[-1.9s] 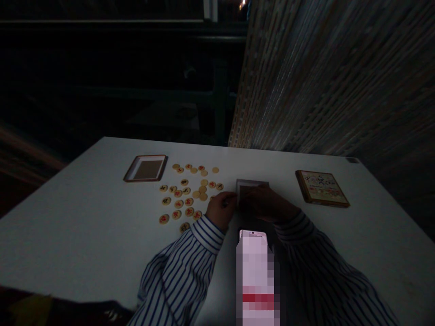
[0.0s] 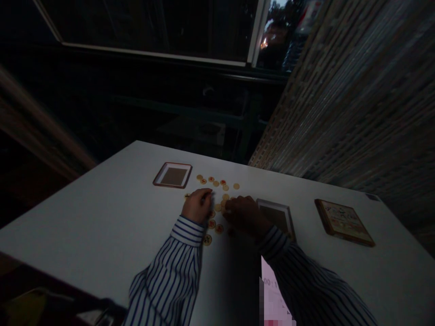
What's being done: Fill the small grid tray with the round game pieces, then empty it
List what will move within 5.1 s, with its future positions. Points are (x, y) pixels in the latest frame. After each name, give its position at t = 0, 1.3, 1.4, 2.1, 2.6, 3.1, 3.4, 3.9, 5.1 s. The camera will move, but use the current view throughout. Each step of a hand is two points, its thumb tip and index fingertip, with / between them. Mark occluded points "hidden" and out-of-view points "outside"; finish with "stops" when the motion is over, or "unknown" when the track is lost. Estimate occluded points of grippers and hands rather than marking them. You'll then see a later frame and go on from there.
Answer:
round wooden game piece: hidden (225, 199) (226, 199) (226, 201) (226, 201) (226, 203) (223, 204) (219, 207) (215, 191)
left hand: (210, 196)/(212, 191) (219, 201)/(221, 195) (221, 204)/(223, 196) (226, 205)/(226, 198) (225, 206)/(225, 197) (224, 206)/(226, 201) (215, 204)/(221, 200) (219, 209)/(220, 204) (216, 193)/(213, 188)
right hand: (226, 213)/(228, 210) (229, 203)/(228, 203) (230, 202)/(229, 203) (230, 201)/(229, 202) (230, 203)/(228, 200) (228, 208)/(224, 200) (227, 211)/(225, 211) (227, 218)/(227, 217) (231, 209)/(229, 205)

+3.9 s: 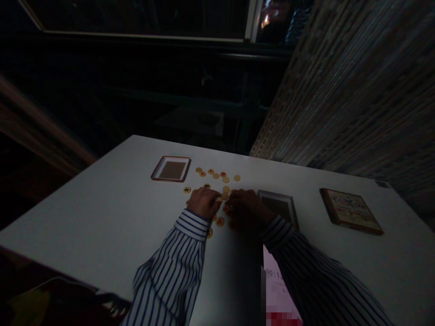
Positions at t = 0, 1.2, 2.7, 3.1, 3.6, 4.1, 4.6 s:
round wooden game piece: (219, 199) (214, 183) (218, 187) (227, 189) (251, 192) (266, 195) (266, 200)
left hand: (219, 201)/(220, 196) (214, 185)/(212, 180) (216, 185)/(217, 180) (225, 187)/(225, 182) (251, 189)/(251, 185) (265, 194)/(265, 189) (264, 200)/(263, 195)
right hand: (228, 211)/(228, 209) (231, 201)/(230, 197) (242, 190)/(239, 184) (259, 192)/(255, 184) (274, 200)/(268, 192) (280, 203)/(275, 194) (271, 207)/(268, 198)

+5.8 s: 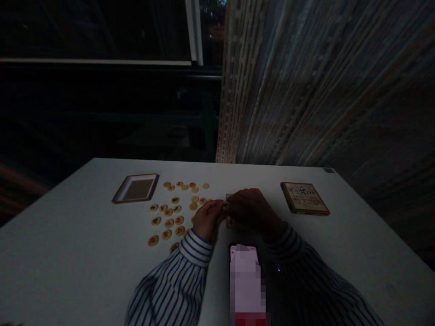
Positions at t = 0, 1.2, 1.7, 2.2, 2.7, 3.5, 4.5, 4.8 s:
left hand: (224, 203)/(221, 203) (223, 205)/(222, 201) (222, 206)/(222, 204) (222, 213)/(226, 208) stops

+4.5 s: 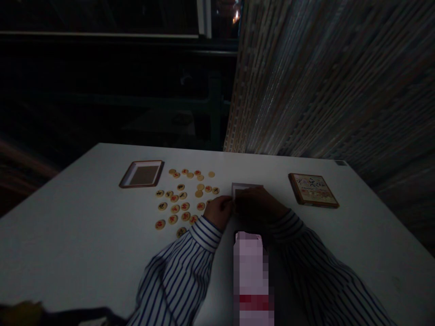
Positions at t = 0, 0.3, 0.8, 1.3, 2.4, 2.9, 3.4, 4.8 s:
round wooden game piece: (183, 195) (183, 195) (183, 195) hidden (181, 194) (183, 195) (180, 190) (202, 184)
left hand: (230, 203)/(234, 199) (228, 202)/(232, 197) (222, 203)/(224, 197) (183, 208)/(184, 201) (182, 197)/(183, 188) (182, 200)/(186, 191) (182, 194)/(184, 186) (203, 188)/(202, 178)
right hand: (238, 207)/(239, 203) (241, 201)/(243, 199) (243, 195)/(244, 195) (233, 202)/(230, 201) (198, 191)/(196, 190) (199, 195)/(197, 194) (199, 195)/(199, 194) (229, 180)/(225, 176)

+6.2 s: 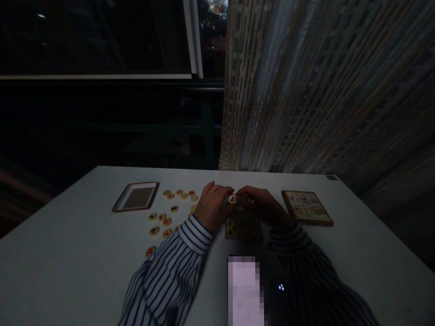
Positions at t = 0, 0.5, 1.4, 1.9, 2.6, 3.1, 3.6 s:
right hand: (238, 199)/(236, 199) (238, 198)/(236, 195) (237, 199)/(233, 191) (236, 203)/(229, 191) (235, 206)/(229, 197) unknown

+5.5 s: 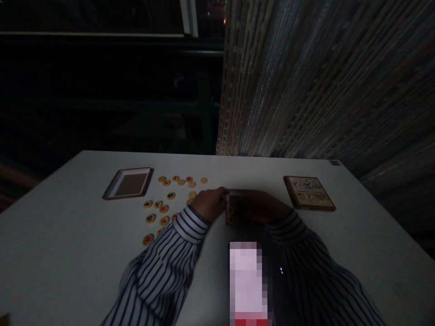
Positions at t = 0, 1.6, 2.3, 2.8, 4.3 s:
left hand: (224, 201)/(229, 193) (223, 201)/(227, 194) (221, 198)/(224, 192) (222, 199)/(225, 194) (148, 204)/(155, 195)
right hand: (239, 208)/(236, 209) (243, 205)/(242, 204) (246, 202)/(246, 200) (248, 200)/(248, 200) (187, 194)/(187, 190)

